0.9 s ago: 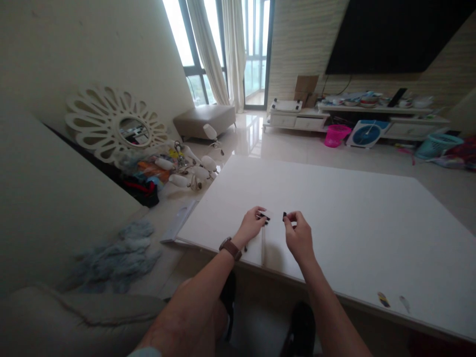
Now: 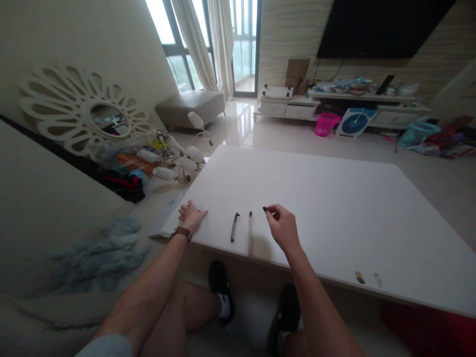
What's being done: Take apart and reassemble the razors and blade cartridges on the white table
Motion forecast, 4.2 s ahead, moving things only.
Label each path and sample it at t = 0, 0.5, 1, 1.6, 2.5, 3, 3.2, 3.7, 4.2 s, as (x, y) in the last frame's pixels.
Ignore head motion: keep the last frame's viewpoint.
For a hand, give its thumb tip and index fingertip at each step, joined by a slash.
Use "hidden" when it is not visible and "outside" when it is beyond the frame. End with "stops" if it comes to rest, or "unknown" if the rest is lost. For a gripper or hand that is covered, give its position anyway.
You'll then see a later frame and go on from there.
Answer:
black and silver razor handle: (234, 227) (236, 224) (247, 219) (274, 216) (270, 217) stops
black and green blade cartridge: (265, 209) (263, 212) (271, 204) (281, 202) (276, 204) (277, 203) (280, 203) (284, 205) (277, 200)
clear holder with two spare cartridges: (185, 210) (197, 214) stops
left hand: (206, 212)/(194, 203) (241, 222)/(238, 224) (256, 209)/(257, 207) (272, 208)/(273, 215) (274, 210)/(274, 221) (270, 209)/(274, 216) (269, 211)/(275, 215) (271, 212)/(274, 219) (270, 213)/(275, 220)
right hand: (268, 212)/(265, 213) (266, 213)/(264, 215) (269, 207)/(268, 204) (285, 204)/(288, 204) (283, 207)/(280, 203) (281, 205)/(284, 205) (282, 206)/(291, 214) (282, 204)/(284, 200) (282, 204)/(285, 203)

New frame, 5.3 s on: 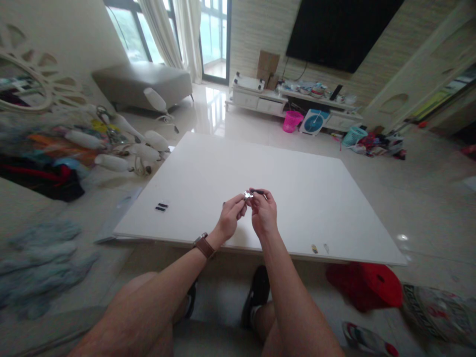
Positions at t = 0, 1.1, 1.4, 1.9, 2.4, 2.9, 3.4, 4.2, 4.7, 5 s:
black and silver razor handle: (245, 200) (245, 197) (245, 198) (244, 199) (243, 197) (243, 197) (242, 197) (236, 207) (236, 207) (241, 206)
black and green blade cartridge: (258, 192) (248, 190) (248, 191) (248, 191) (246, 190) (244, 191) (243, 190) (236, 201) (236, 201) (242, 199)
left hand: (246, 201)/(246, 209) (244, 199)/(245, 208) (244, 200)/(243, 210) (246, 200)/(247, 206) (245, 198)/(247, 205) (244, 199)/(246, 205) (243, 199)/(245, 205) (239, 211)/(243, 212) stops
right hand: (254, 193)/(260, 192) (251, 191)/(248, 189) (256, 192)/(249, 189) (254, 194)/(248, 189) (252, 192)/(246, 188) (250, 193)/(244, 189) (249, 192)/(242, 189) (245, 203)/(236, 200) (245, 203)/(236, 199) (249, 202)/(241, 199)

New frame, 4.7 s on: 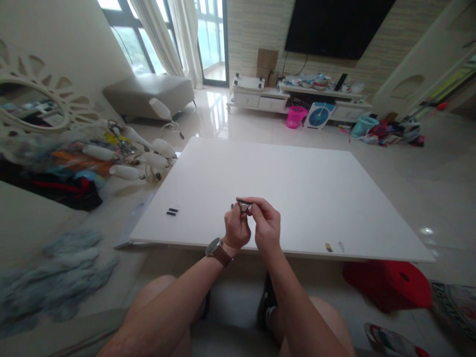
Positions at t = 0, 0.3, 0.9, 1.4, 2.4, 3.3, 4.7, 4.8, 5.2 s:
black and silver razor handle: (243, 208) (248, 207) (251, 208) (250, 206) (254, 215) (258, 218) (255, 213) stops
black and green blade cartridge: (242, 202) (248, 200) (251, 201) (252, 198) (259, 206) (264, 211) (262, 200) stops
left hand: (246, 211)/(250, 211) (249, 211)/(253, 213) (252, 210)/(256, 211) (253, 210)/(255, 213) (260, 217)/(264, 213) (263, 215)/(264, 216) (259, 211)/(263, 208) (259, 210)/(263, 207) (259, 209)/(262, 211)
right hand: (252, 204)/(242, 201) (256, 203)/(247, 200) (258, 202)/(250, 200) (259, 206)/(256, 195) (260, 208)/(252, 207) (269, 203)/(257, 206) (259, 203)/(256, 202) stops

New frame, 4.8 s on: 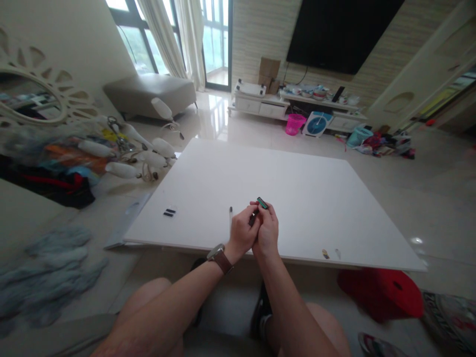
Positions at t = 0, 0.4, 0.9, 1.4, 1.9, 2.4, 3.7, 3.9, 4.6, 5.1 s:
black and silver razor handle: (254, 215) (254, 217) (255, 216) (253, 217) (254, 218) (253, 219) (252, 221) (252, 236) (253, 232) (251, 229)
left hand: (259, 214)/(263, 211) (259, 213)/(262, 215) (260, 213)/(262, 215) (259, 214)/(262, 212) (260, 213)/(263, 216) (259, 215)/(263, 214) (263, 217)/(263, 217) (267, 220)/(266, 215) (263, 217)/(266, 209) (260, 215)/(264, 209)
right hand: (259, 206)/(258, 205) (259, 206)/(258, 206) (259, 206)/(258, 206) (259, 208)/(256, 205) (259, 207)/(262, 202) (257, 204)/(257, 200) (257, 207)/(256, 204) (260, 206)/(260, 203) (261, 203)/(262, 195) (265, 203)/(260, 197)

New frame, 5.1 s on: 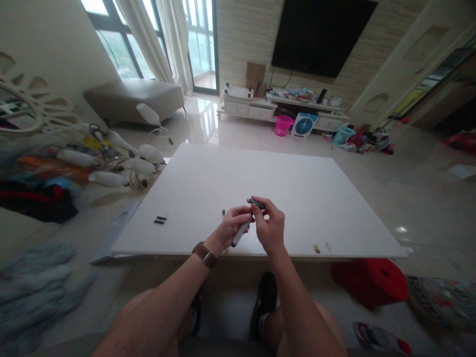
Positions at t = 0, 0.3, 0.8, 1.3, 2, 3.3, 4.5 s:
black and silver razor handle: (242, 230) (242, 230) (238, 226) (237, 225) (234, 217) (253, 212) (240, 226)
black and green blade cartridge: (257, 203) (254, 201) (253, 200) (237, 206) (238, 196) (250, 198) (237, 222)
white toothbrush with dark bristles: (224, 213) (224, 213) (224, 213) (224, 213) (224, 213) (224, 213) (219, 205)
left hand: (250, 216)/(254, 210) (249, 213)/(252, 208) (249, 211)/(248, 205) (250, 206)/(251, 208) (239, 198)/(246, 204) (235, 206)/(241, 204) (232, 214)/(230, 219)
right hand: (254, 204)/(249, 199) (251, 206)/(251, 195) (251, 206)/(252, 198) (262, 203)/(264, 199) (257, 205)/(257, 202) (255, 201)/(248, 206) (240, 223)/(241, 233)

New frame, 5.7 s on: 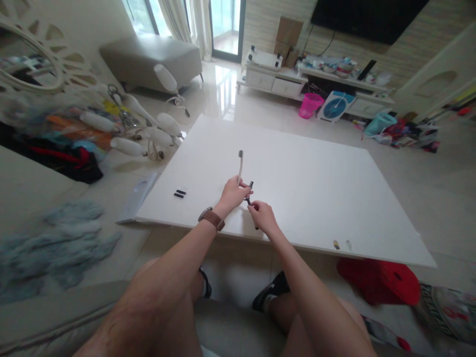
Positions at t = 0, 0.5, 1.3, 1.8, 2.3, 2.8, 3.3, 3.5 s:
black and silver razor handle: (253, 213) (226, 219) stops
black and green blade cartridge: (251, 185) (247, 178) (256, 192) (265, 208) (257, 189) (254, 189) stops
white toothbrush with dark bristles: (239, 175) (231, 168) (245, 177) (264, 186) (286, 188) (273, 190) (270, 194) (277, 190)
left hand: (251, 189)/(244, 184) (247, 182)/(239, 178) (257, 195)/(248, 189) (261, 212)/(263, 205) (257, 194)/(261, 190) (256, 190)/(255, 182) (255, 189)/(250, 179) (257, 188)/(250, 178)
right hand: (249, 207)/(249, 209) (230, 206)/(230, 204) (265, 190)/(262, 191) (264, 186)/(262, 189) (288, 183)/(286, 185) (272, 188)/(271, 192) (269, 193)/(269, 198) (273, 191)/(274, 195)

